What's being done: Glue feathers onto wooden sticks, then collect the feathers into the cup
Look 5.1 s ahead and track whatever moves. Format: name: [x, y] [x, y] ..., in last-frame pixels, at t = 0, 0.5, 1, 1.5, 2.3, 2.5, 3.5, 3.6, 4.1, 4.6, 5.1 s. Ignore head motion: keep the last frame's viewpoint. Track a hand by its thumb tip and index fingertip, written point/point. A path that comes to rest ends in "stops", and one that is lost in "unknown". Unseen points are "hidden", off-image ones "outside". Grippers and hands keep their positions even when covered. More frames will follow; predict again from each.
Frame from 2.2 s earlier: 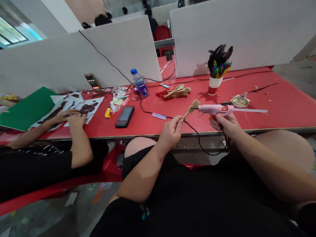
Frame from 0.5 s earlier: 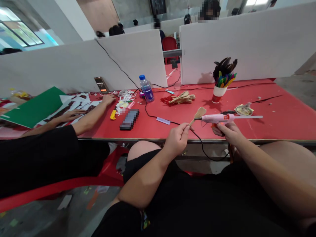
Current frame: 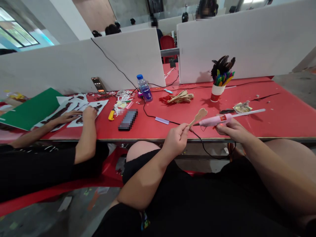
pink hot glue gun: [216, 121] [219, 118] [217, 119] [223, 119] [220, 120] [217, 117] [228, 122] [228, 123] stops
wooden paddle stick with red tassel: [196, 120] [193, 117] [192, 117] [192, 116] [194, 117] [192, 113] [198, 120] [198, 120] [201, 119] [194, 115] [200, 121]
right hand: [217, 126]/[219, 130] [220, 121]/[219, 127] [215, 122]/[217, 129] [221, 124]/[220, 128] [217, 123]/[218, 128] [213, 124]/[216, 131] [224, 126]/[226, 134] [223, 126]/[225, 134] [223, 130]/[223, 138] [228, 124]/[227, 137] [223, 128]/[229, 141]

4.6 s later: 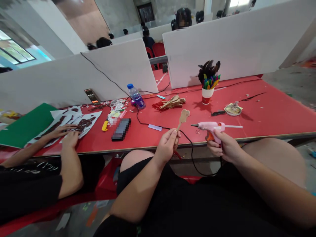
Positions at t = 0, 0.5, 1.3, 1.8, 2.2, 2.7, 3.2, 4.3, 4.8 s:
pink hot glue gun: [211, 128] [213, 128] [215, 132] [251, 111] [249, 110] [255, 108] [253, 108] [231, 112] [233, 111]
wooden paddle stick with red tassel: [181, 122] [188, 127] [187, 128] [188, 129] [188, 132] [190, 133] [181, 123] [178, 123] [181, 121]
left hand: [177, 129]/[179, 137] [182, 135]/[185, 135] [181, 135]/[184, 133] [181, 137]/[184, 138] [182, 138]/[185, 140] [183, 139]/[185, 141] [182, 131]/[182, 134] [182, 129]/[181, 131] [185, 127]/[185, 130]
right hand: [214, 128]/[215, 141] [210, 133]/[218, 145] [212, 137]/[215, 143] [248, 115]/[254, 115] [245, 115]/[250, 114] [249, 112]/[251, 113] [248, 112]/[252, 118] [228, 123]/[235, 120] [230, 129]/[233, 118]

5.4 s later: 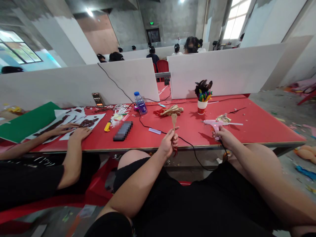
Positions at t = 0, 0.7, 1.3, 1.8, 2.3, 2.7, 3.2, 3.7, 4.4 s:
pink hot glue gun: [214, 124] [209, 128] [200, 133] [197, 134] [201, 131] [202, 134] [200, 136] [201, 134] [202, 137]
wooden paddle stick with red tassel: [174, 124] [173, 125] [180, 127] [183, 127] [183, 128] [184, 129] [184, 129] [186, 130] [185, 131]
left hand: [177, 129]/[179, 128] [174, 128]/[173, 135] [181, 132]/[181, 138] [183, 134]/[183, 140] unknown
right hand: [213, 135]/[216, 129] [206, 135]/[210, 136] [195, 138]/[197, 139] [192, 138]/[196, 144] [194, 136]/[198, 139] [197, 138]/[200, 143] [193, 140]/[198, 143] [195, 136]/[199, 139] [196, 141]/[202, 144]

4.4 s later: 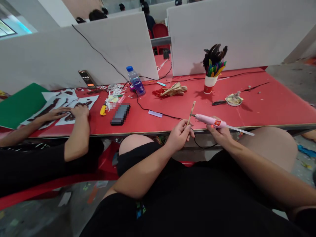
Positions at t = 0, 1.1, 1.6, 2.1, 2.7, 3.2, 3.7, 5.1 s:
pink hot glue gun: [211, 121] [218, 123] [215, 124] [217, 122] [220, 121] [222, 120] [232, 113] [257, 92]
wooden paddle stick with red tassel: [191, 114] [195, 114] [195, 115] [196, 116] [198, 117] [197, 119] [196, 117] [198, 122]
left hand: [193, 124]/[192, 127] [194, 126]/[194, 131] [194, 126]/[193, 132] [195, 130]/[194, 135] [197, 133]/[194, 138] [195, 134]/[194, 138] [196, 130]/[193, 135] [197, 129]/[197, 134]
right hand: [204, 126]/[210, 128] [212, 124]/[212, 127] [208, 127]/[210, 128] [208, 124]/[212, 126] [211, 123]/[213, 125] [215, 123]/[217, 125] [227, 114]/[222, 116] [251, 90]/[254, 99]

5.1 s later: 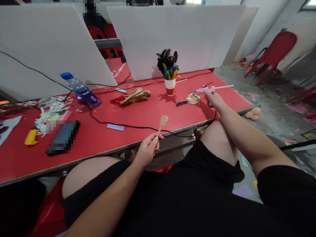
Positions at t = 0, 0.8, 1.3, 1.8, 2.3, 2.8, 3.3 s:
pink hot glue gun: [206, 90] [202, 94] [198, 97] [200, 96] [197, 99] [196, 102] [186, 110]
wooden paddle stick with red tassel: [161, 127] [156, 126] [123, 116] [121, 100] [113, 98] [132, 101] [142, 116]
left hand: [160, 135]/[163, 139] [159, 134]/[160, 140] [137, 119]/[139, 123] [120, 109]/[122, 106] [114, 103]/[116, 99] [135, 110]/[137, 109] [148, 119]/[147, 117]

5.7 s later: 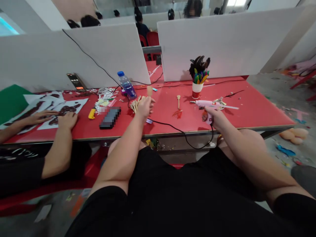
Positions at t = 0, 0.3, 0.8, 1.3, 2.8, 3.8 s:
pink hot glue gun: [207, 105] [197, 105] [202, 113] [196, 122] stops
wooden paddle stick with red tassel: [150, 94] [171, 108] [176, 112] [178, 114] stops
left hand: [154, 96]/[156, 102] [173, 110]/[178, 114] [177, 118]/[176, 124] [179, 119]/[176, 127] [179, 123]/[176, 130] [179, 124]/[175, 131]
right hand: [203, 106]/[206, 110] [193, 110]/[194, 111] [195, 118]/[194, 118] [185, 125]/[189, 129] [187, 122]/[191, 124] [188, 120]/[192, 123]

